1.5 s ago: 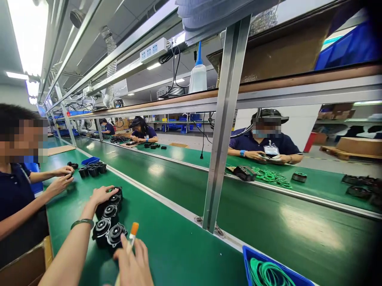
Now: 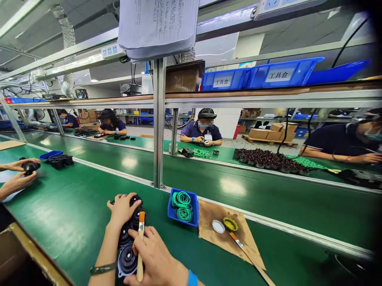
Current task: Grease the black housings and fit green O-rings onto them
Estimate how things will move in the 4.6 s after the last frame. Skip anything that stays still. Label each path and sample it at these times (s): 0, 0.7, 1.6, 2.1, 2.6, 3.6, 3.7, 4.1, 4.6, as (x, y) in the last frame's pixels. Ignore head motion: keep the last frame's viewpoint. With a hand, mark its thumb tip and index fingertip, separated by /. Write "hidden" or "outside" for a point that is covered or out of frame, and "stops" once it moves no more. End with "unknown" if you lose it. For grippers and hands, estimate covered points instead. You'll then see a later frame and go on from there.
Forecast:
wooden-handled brush with orange bristles: (141, 245) (253, 215) (251, 216) (247, 222) (255, 218) (256, 220) (255, 222) (263, 218) (254, 211)
round black housing: hidden (174, 256) (201, 258) (200, 260) (199, 260) (200, 259) (200, 261) (202, 266) (202, 266)
bunch of black housings: (130, 237) (145, 222) stops
left hand: (136, 199)/(131, 194) (167, 263)/(175, 241) (204, 274)/(205, 242) (202, 275)/(204, 244) (201, 272)/(203, 243) (208, 277)/(202, 246) (211, 283)/(204, 248) (186, 227)/(189, 227) (188, 209)/(183, 202)
right hand: outside/(126, 241) (245, 205)/(240, 214) (239, 209)/(238, 217) (240, 220)/(237, 223) (243, 212)/(244, 218) (248, 213)/(245, 214) (247, 213)/(244, 214) (255, 209)/(250, 209) (252, 202)/(248, 207)

